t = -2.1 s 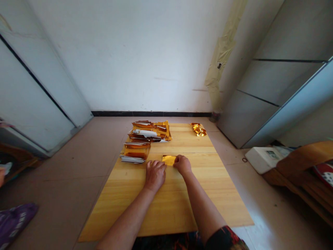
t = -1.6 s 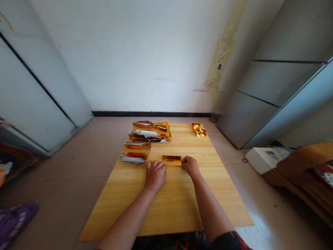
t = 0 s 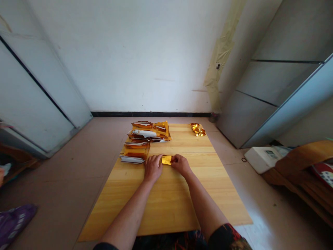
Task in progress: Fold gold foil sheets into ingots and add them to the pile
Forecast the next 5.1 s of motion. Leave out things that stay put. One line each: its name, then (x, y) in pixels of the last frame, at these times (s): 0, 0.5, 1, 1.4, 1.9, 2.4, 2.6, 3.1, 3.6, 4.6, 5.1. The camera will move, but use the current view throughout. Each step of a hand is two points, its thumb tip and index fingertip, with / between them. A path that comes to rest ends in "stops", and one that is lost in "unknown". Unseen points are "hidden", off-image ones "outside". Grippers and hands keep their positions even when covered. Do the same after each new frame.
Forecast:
gold foil sheet: (168, 160) (169, 160) (170, 162) (170, 162) (171, 160) (172, 162) (172, 162) stops
left hand: (160, 163)/(163, 155) (162, 165)/(164, 161) (161, 165)/(165, 165) (162, 165)/(166, 166) (164, 166)/(164, 167) (161, 166)/(168, 162) (162, 165)/(168, 164) (161, 165)/(167, 164) (168, 168)/(171, 165) stops
right hand: (175, 164)/(172, 162) (177, 162)/(175, 160) (179, 161)/(175, 159) (176, 162)/(175, 161) (180, 163)/(177, 161) (179, 168)/(176, 164) (178, 170)/(175, 165) (172, 174)/(175, 167) (174, 170)/(175, 166) (175, 162)/(175, 154) (176, 159)/(174, 153)

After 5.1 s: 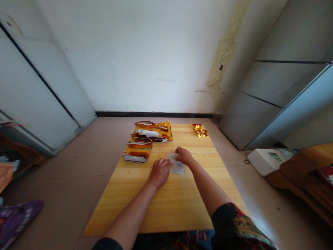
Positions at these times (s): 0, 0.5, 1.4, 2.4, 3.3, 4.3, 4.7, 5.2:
left hand: (168, 168)/(174, 165) (169, 168)/(174, 165) (169, 168)/(173, 165) (168, 168)/(173, 164) (170, 168)/(174, 164) (174, 170)/(174, 167) stops
right hand: (177, 159)/(176, 154) (178, 160)/(176, 158) (174, 166)/(174, 164) (185, 164)/(182, 166) (181, 171)/(180, 168) (179, 170)/(178, 168) (179, 169)/(179, 167) (181, 166)/(179, 166)

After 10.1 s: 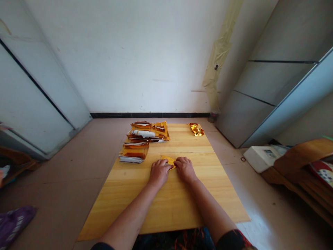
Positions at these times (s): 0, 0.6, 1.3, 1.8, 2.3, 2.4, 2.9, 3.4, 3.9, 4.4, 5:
left hand: (169, 169)/(173, 167) (169, 169)/(171, 167) (165, 169)/(170, 168) (163, 169)/(168, 166) (164, 169)/(168, 169) (165, 169)/(168, 169) (166, 169)/(168, 171) (163, 175)/(169, 172) (163, 176)/(169, 173) stops
right hand: (177, 166)/(173, 166) (174, 170)/(172, 170) (177, 166)/(172, 165) (173, 166)/(169, 164) (171, 167)/(167, 166) (171, 168)/(168, 168) (170, 167)/(169, 166) stops

